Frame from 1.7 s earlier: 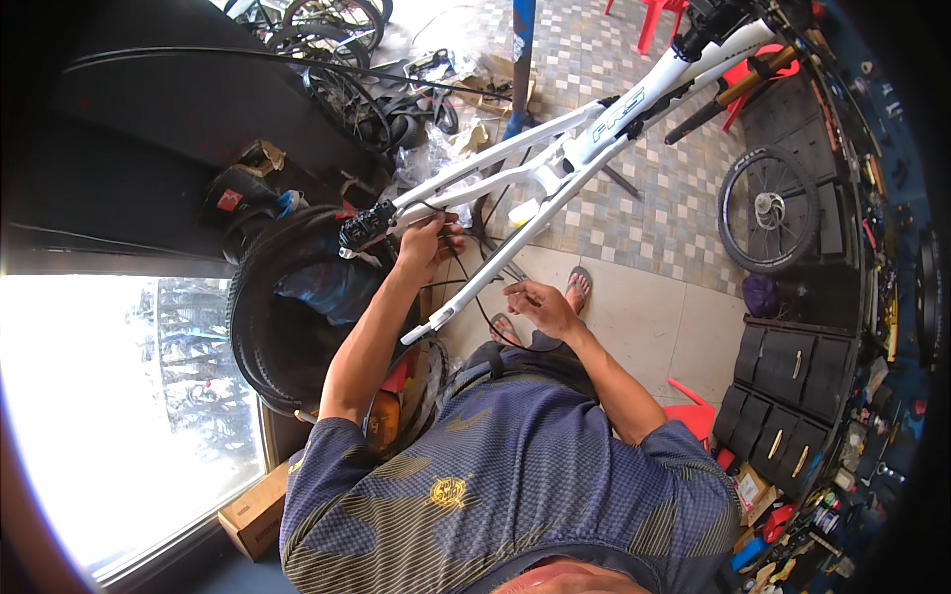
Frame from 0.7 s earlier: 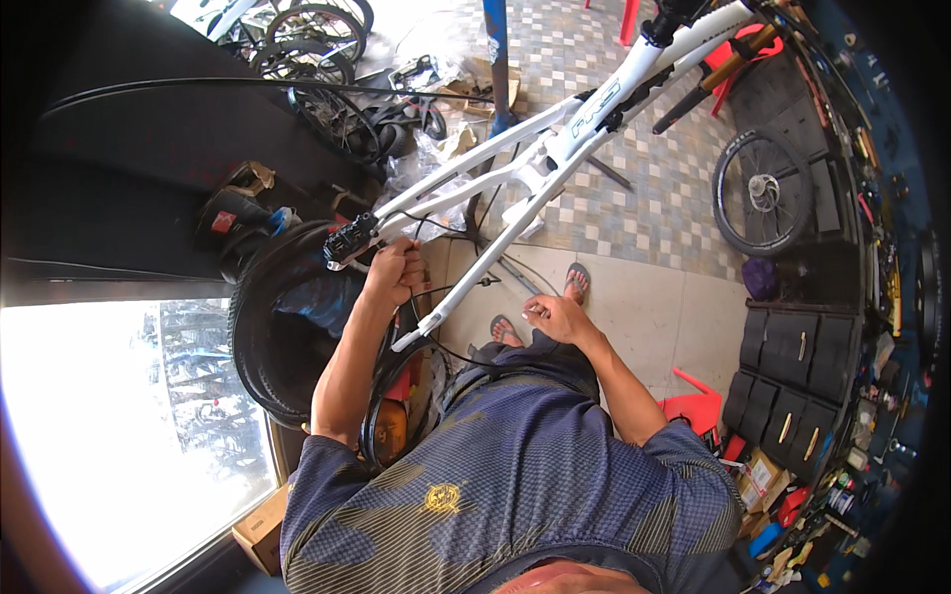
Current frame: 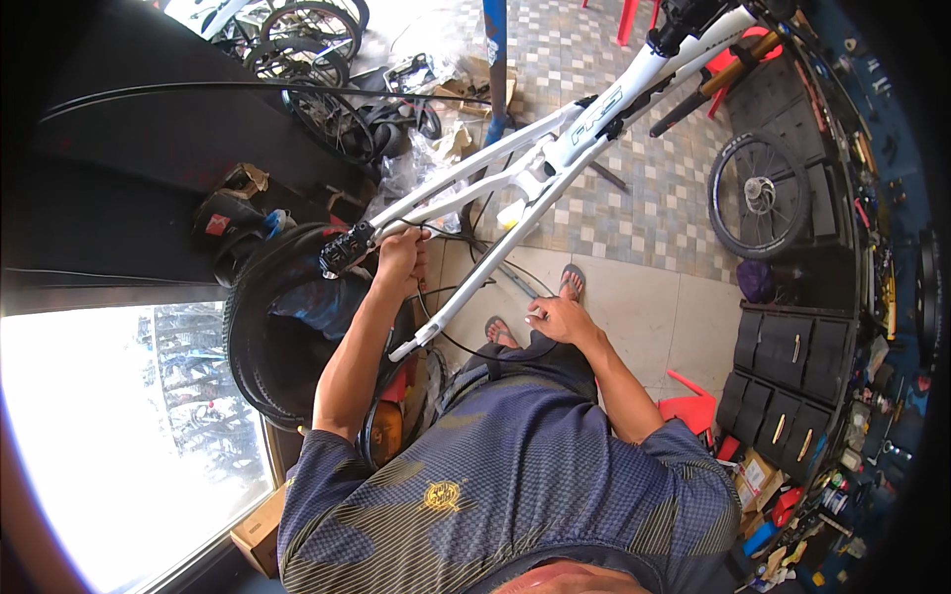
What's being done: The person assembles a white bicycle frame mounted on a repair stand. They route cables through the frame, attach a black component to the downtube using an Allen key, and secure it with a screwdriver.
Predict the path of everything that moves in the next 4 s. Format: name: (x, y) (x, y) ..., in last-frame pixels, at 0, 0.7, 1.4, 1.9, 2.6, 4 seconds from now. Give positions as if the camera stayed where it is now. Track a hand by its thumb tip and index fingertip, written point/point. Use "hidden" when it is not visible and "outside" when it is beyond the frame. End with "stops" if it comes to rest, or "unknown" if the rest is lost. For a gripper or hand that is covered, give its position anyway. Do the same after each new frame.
black cable housing: (422, 301) (412, 302) (381, 315) (403, 372) hidden (416, 349)
left hand: (419, 229)/(427, 237) (412, 238)/(422, 242) (384, 236)/(389, 247) (343, 242)/(355, 244) (379, 252)/(367, 255) (385, 242)/(389, 248)
right hand: (530, 323)/(534, 311) (529, 330)/(535, 317) (576, 314)/(575, 307) (597, 390)/(597, 389) (598, 395)/(599, 395) (596, 383)/(597, 383)

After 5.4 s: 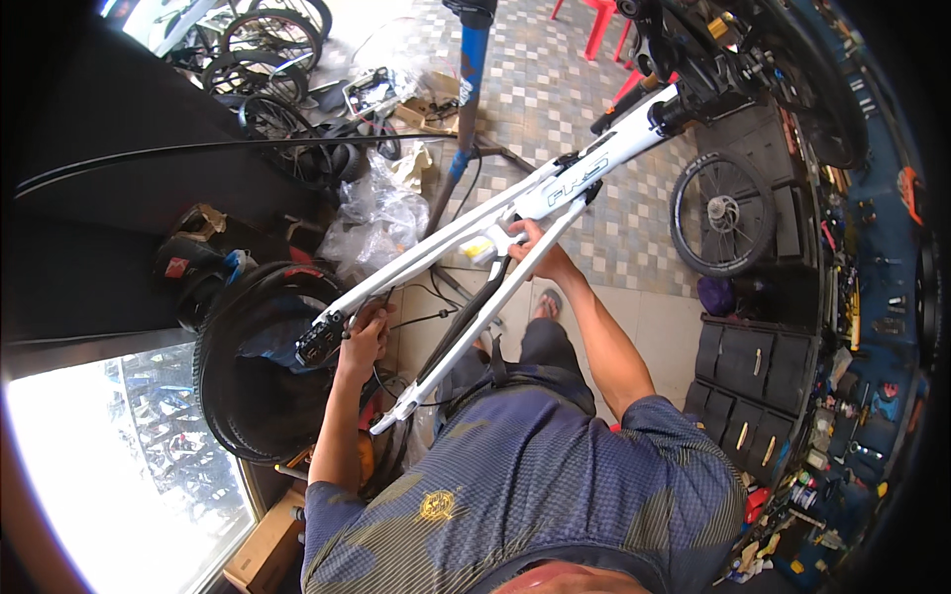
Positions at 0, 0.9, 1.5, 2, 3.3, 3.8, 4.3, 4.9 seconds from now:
left hand: (382, 311)/(391, 307) (525, 283)/(518, 258) (758, 415)/(766, 416) (811, 356)/(815, 354) (827, 342)/(829, 338) (824, 340)/(825, 336) (831, 337)/(832, 335) (842, 329)/(839, 329)
right hand: (511, 247)/(512, 231) (635, 331)/(640, 317) (713, 420)/(715, 418) (794, 376)/(796, 372) (826, 345)/(826, 344) (818, 346)/(819, 348) (840, 367)/(841, 366) (852, 356)/(854, 355)

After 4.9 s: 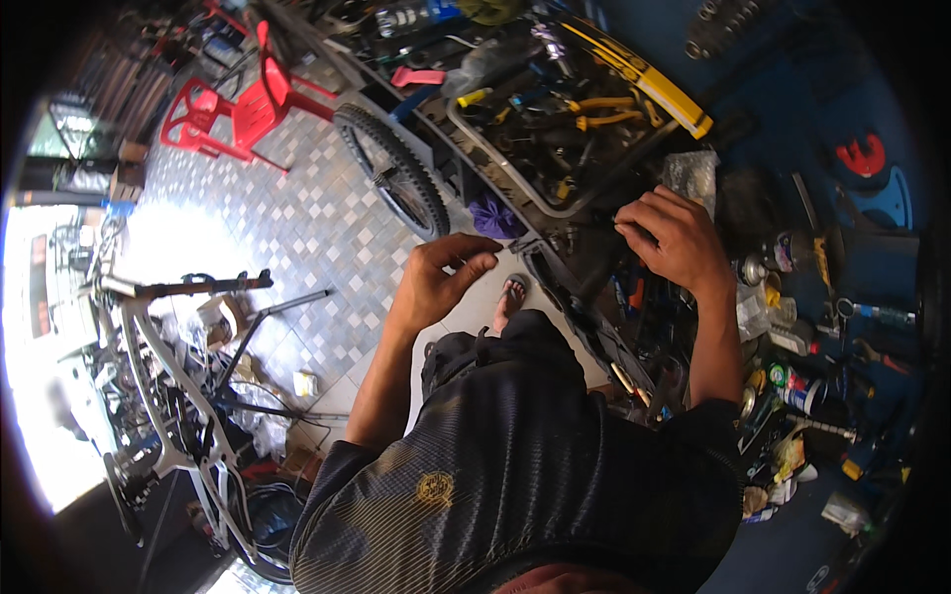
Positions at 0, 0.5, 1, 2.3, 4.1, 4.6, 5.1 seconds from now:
thin metal wire: (557, 230) (299, 368) (285, 486) hidden hidden hidden hidden
left hand: (485, 250)/(489, 249) (275, 405)/(298, 413) (283, 500)/(287, 497) (244, 516)/(249, 519) (238, 519)/(244, 518) (237, 518)/(242, 514) (239, 509)/(242, 505)
right hand: (624, 228)/(627, 220) (333, 296)/(342, 329) (282, 473)/(291, 469) (230, 455)/(231, 451) (228, 468)/(226, 464) stops

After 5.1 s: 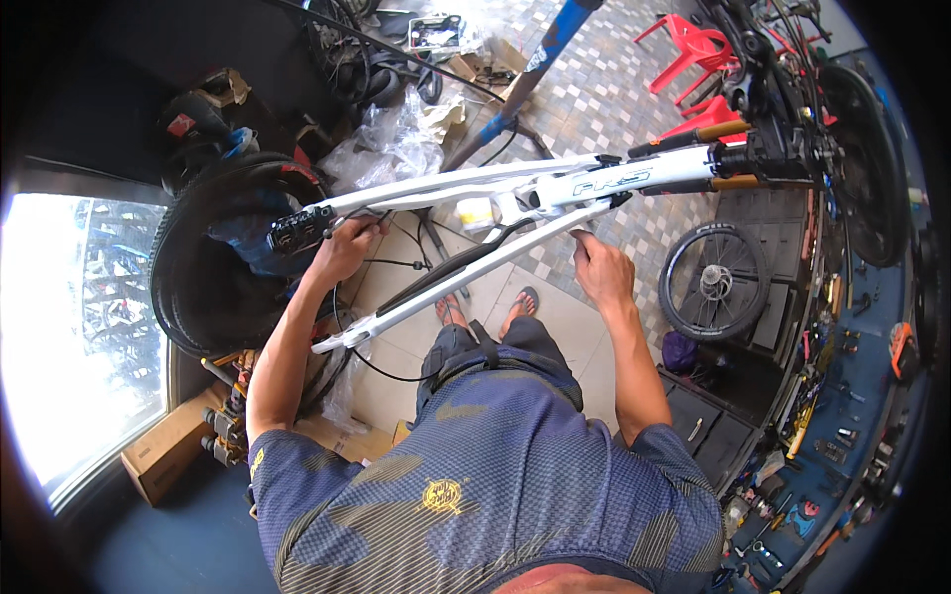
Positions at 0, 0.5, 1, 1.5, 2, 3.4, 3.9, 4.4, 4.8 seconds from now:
black cable housing: (336, 307) (328, 307) (307, 315) (296, 314) (302, 323) (376, 226) stops
left hand: (373, 227)/(380, 229) (365, 233)/(370, 235) (341, 243)/(350, 236) (343, 250)/(350, 240) (346, 248)/(350, 231) (367, 236)/(368, 238) (379, 226)/(381, 228) (360, 232)/(365, 221) (369, 229)/(371, 223)
right hand: (580, 247)/(576, 233) (598, 300)/(605, 297) (521, 251)/(523, 220) (512, 249)/(530, 211) (512, 247)/(532, 205) (508, 242)/(533, 209) (513, 229)/(535, 212) (513, 229)/(533, 213) (502, 227)/(524, 220)

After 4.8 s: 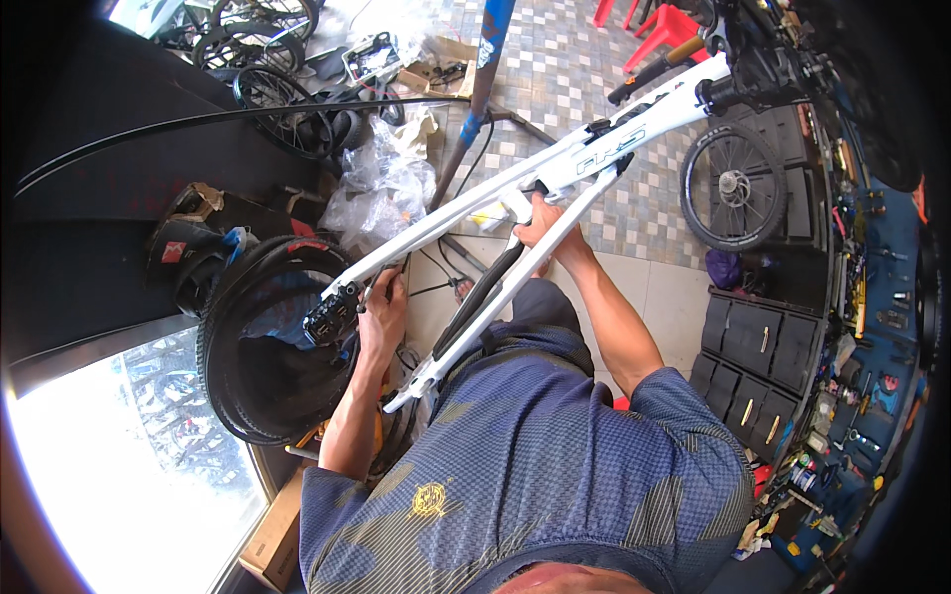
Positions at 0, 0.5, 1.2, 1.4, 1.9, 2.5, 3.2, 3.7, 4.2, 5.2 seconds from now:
black cable housing: (403, 267) (394, 272) (398, 268) (398, 264) (398, 256) (385, 288) (386, 279) (389, 313) (400, 312) (393, 305)
small white cylindrical tool: hidden hidden hidden hidden hidden (600, 260) (570, 265) hidden hidden (551, 288)
left hand: (398, 281)/(397, 273) (388, 290)/(386, 285) (392, 284)/(388, 273) (392, 280)/(388, 271) (397, 266)/(394, 258) (377, 277)/(377, 269) (380, 282)/(393, 284) (375, 257)/(384, 265) (392, 244)/(402, 250) (381, 253)/(395, 264)
right hand: (521, 225)/(538, 209) (514, 229)/(537, 201) (516, 233)/(542, 196) (518, 233)/(543, 194) (520, 227)/(537, 187) (585, 254)/(590, 250) (554, 260)/(561, 258) (458, 337)/(460, 292) (457, 330)/(462, 294) (541, 287)/(549, 287)

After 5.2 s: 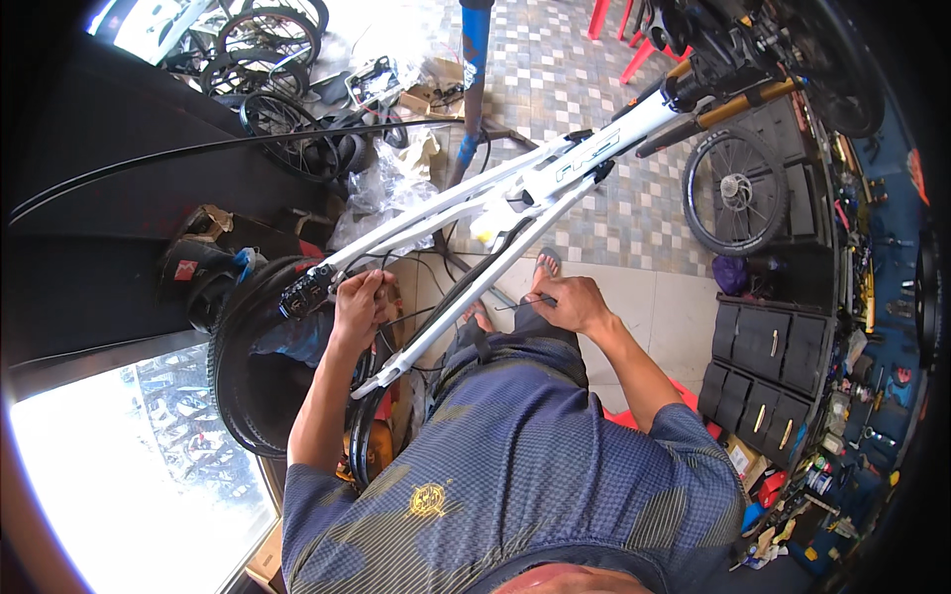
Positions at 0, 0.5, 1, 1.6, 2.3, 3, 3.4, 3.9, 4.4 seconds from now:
black cable housing: (389, 319) (385, 330) (387, 322) (386, 318) (380, 327) (373, 336) (388, 312) (379, 279) (370, 273)
left hand: (377, 270)/(390, 280) (373, 282)/(389, 286) (384, 250)/(397, 261) (382, 250)/(392, 263) (372, 272)/(387, 284) (373, 287)/(381, 307) (380, 255)/(392, 270) (372, 250)/(376, 264) (363, 263)/(369, 276)
right hand: (533, 298)/(542, 298) (531, 251)/(529, 212) (512, 230)/(520, 197) (511, 233)/(518, 200) (517, 243)/(519, 206) (518, 238)/(520, 202) (521, 246)/(524, 208) (520, 243)/(521, 209) (521, 245)/(519, 222)

